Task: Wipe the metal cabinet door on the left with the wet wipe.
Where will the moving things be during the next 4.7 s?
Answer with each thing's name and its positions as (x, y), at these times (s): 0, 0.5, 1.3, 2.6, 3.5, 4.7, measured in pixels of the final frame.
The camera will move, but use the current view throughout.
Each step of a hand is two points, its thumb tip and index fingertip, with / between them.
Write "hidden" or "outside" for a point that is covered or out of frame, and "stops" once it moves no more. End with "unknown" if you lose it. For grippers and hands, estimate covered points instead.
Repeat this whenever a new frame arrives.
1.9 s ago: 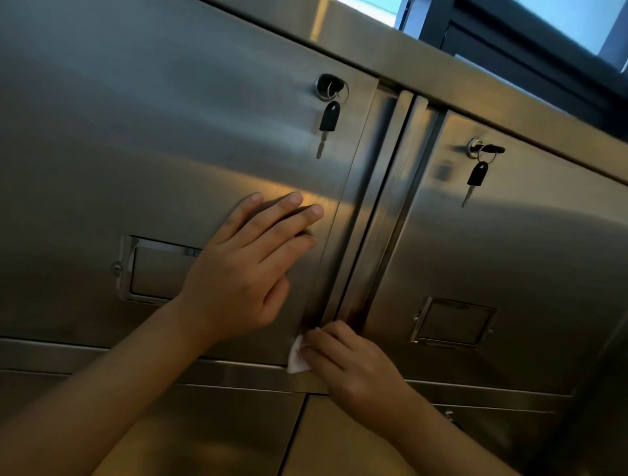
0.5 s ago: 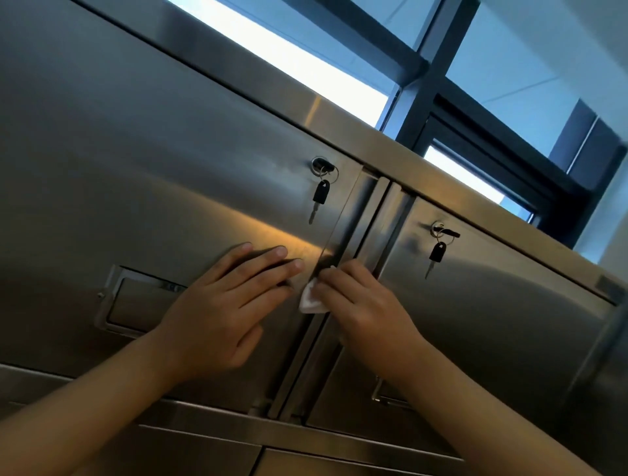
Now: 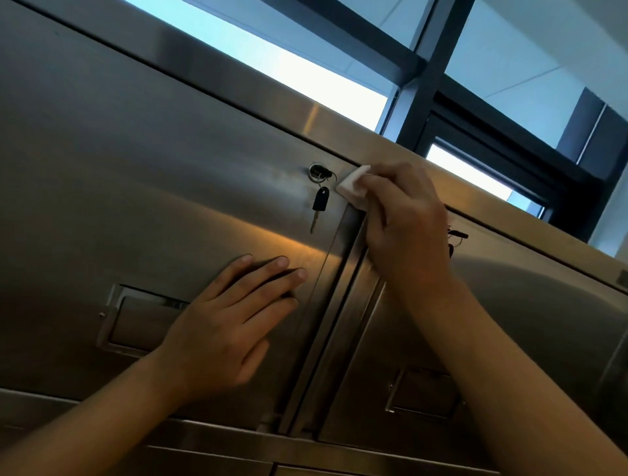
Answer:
white wet wipe: (353, 185) (344, 211) (300, 322) (308, 309) (313, 280) (311, 335)
left hand: (269, 328)/(296, 299) (270, 333)/(295, 301) (269, 331)/(289, 311) (266, 327)/(284, 314) (263, 319)/(288, 281) (266, 322)/(288, 297)
right hand: (372, 192)/(371, 179) (344, 226)/(344, 219) (302, 339)/(299, 327) (323, 319)/(316, 309) (328, 300)/(326, 283) (326, 353)/(321, 336)

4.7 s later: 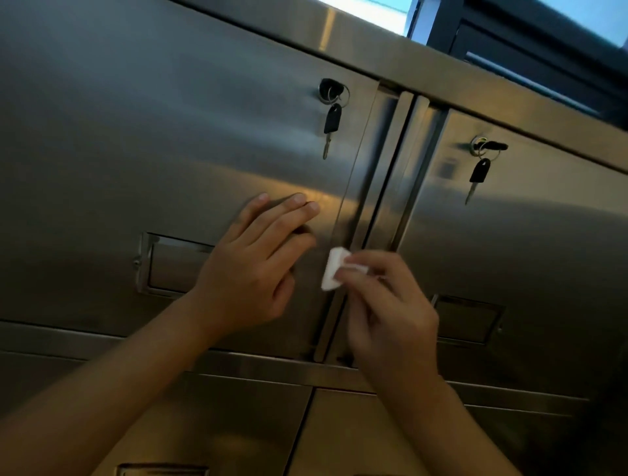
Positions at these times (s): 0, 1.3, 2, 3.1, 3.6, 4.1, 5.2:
white wet wipe: (336, 268) (293, 356) (385, 280) (383, 203) (448, 116) (412, 170) (397, 182)
left hand: (290, 260)/(309, 234) (284, 258)/(304, 244) (318, 265)/(346, 229) (349, 219)/(381, 174) (346, 230)/(381, 192) (349, 235)/(380, 195) (347, 231)/(377, 197)
right hand: (352, 283)/(346, 268) (303, 367)/(294, 361) (394, 301)/(395, 283) (394, 214)/(387, 200) (463, 131)/(462, 117) (412, 189)/(413, 175) (398, 189)/(402, 181)

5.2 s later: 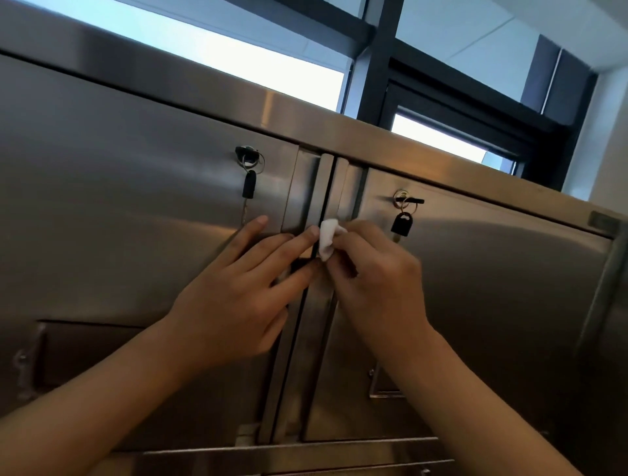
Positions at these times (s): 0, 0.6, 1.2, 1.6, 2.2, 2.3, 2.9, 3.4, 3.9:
white wet wipe: (329, 238) (358, 176) (341, 219) (338, 244) (349, 182) (349, 185) (329, 299) (334, 305) (319, 321)
left hand: (283, 292)/(312, 253) (285, 298)/(308, 264) (286, 295)/(308, 262) (286, 295)/(309, 261) (286, 296)/(308, 264) (285, 296)/(308, 263) (280, 291)/(301, 264) stops
right hand: (330, 245)/(333, 237) (366, 185)/(369, 179) (334, 238)/(336, 226) (329, 263)/(331, 260) (360, 188)/(359, 177) (354, 191)/(351, 184) (321, 312)/(321, 308) (332, 321)/(335, 316) (313, 338)/(315, 332)

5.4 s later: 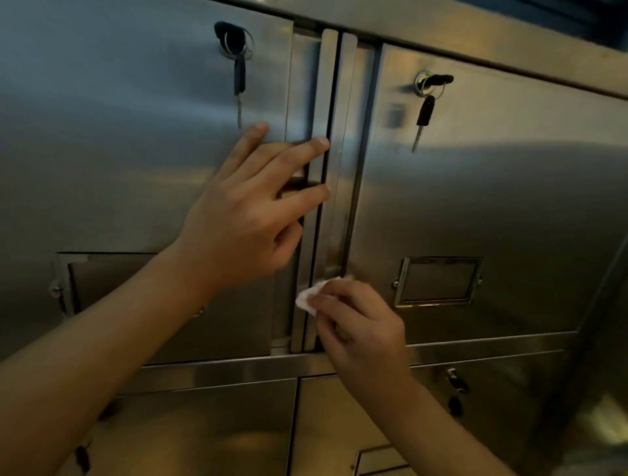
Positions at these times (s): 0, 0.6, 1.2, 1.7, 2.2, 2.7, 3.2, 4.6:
white wet wipe: (311, 296) (349, 188) (333, 296) (352, 176) (323, 307) (316, 345) (313, 413) outside
left hand: (293, 206)/(316, 185) (303, 207)/(326, 191) (299, 206)/(323, 192) (301, 204)/(321, 194) (298, 204)/(319, 200) (290, 214)/(320, 203) (271, 385)/(301, 347) outside
right hand: (321, 307)/(317, 294) (365, 198)/(367, 184) (339, 312)/(334, 295) (369, 187)/(371, 174) (327, 321)/(325, 308) (325, 354)/(320, 346) (316, 429)/(311, 422) outside

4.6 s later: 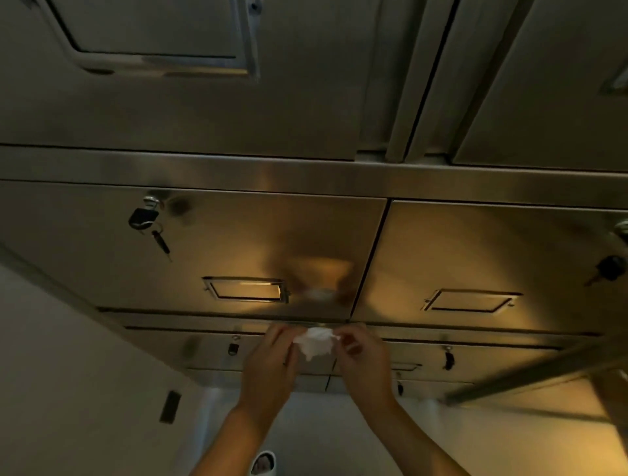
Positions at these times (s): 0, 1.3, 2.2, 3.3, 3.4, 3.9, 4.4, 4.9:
white wet wipe: (316, 342) (319, 343) (230, 342) (130, 355) (132, 356) (172, 348) (244, 339) (303, 342)
left hand: (295, 341)/(304, 332) (307, 379)/(314, 327) (220, 362)/(226, 317) (109, 349)/(125, 316) (111, 352)/(126, 317) (156, 349)/(165, 318) (233, 355)/(239, 321) (296, 361)/(300, 330)
right hand: (335, 342)/(332, 335) (331, 365)/(320, 326) (234, 373)/(238, 333) (138, 355)/(133, 315) (139, 351)/(131, 312) (184, 352)/(172, 315) (246, 355)/(243, 322) (300, 357)/(300, 330)

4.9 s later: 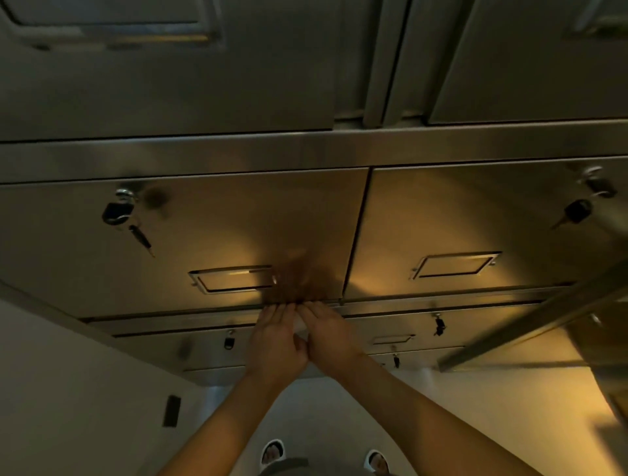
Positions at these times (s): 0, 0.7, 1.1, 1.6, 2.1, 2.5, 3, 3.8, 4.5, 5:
white wet wipe: (299, 326) (322, 330) (297, 335) (228, 333) (163, 345) (132, 351) (193, 343) (289, 329) (310, 320) (308, 317)
left hand: (294, 344)/(295, 315) (315, 348)/(319, 312) (289, 350)/(293, 312) (223, 344)/(228, 312) (149, 349)/(160, 317) (111, 350)/(126, 321) (151, 340)/(157, 319) (278, 331)/(281, 313) (297, 319)/(304, 311) (302, 331)/(308, 328)
right hand: (297, 340)/(295, 315) (323, 349)/(319, 322) (302, 360)/(297, 329) (240, 349)/(233, 322) (170, 351)/(160, 316) (148, 360)/(132, 325) (173, 355)/(154, 323) (302, 340)/(282, 312) (328, 326)/(314, 306) (311, 334)/(312, 315)

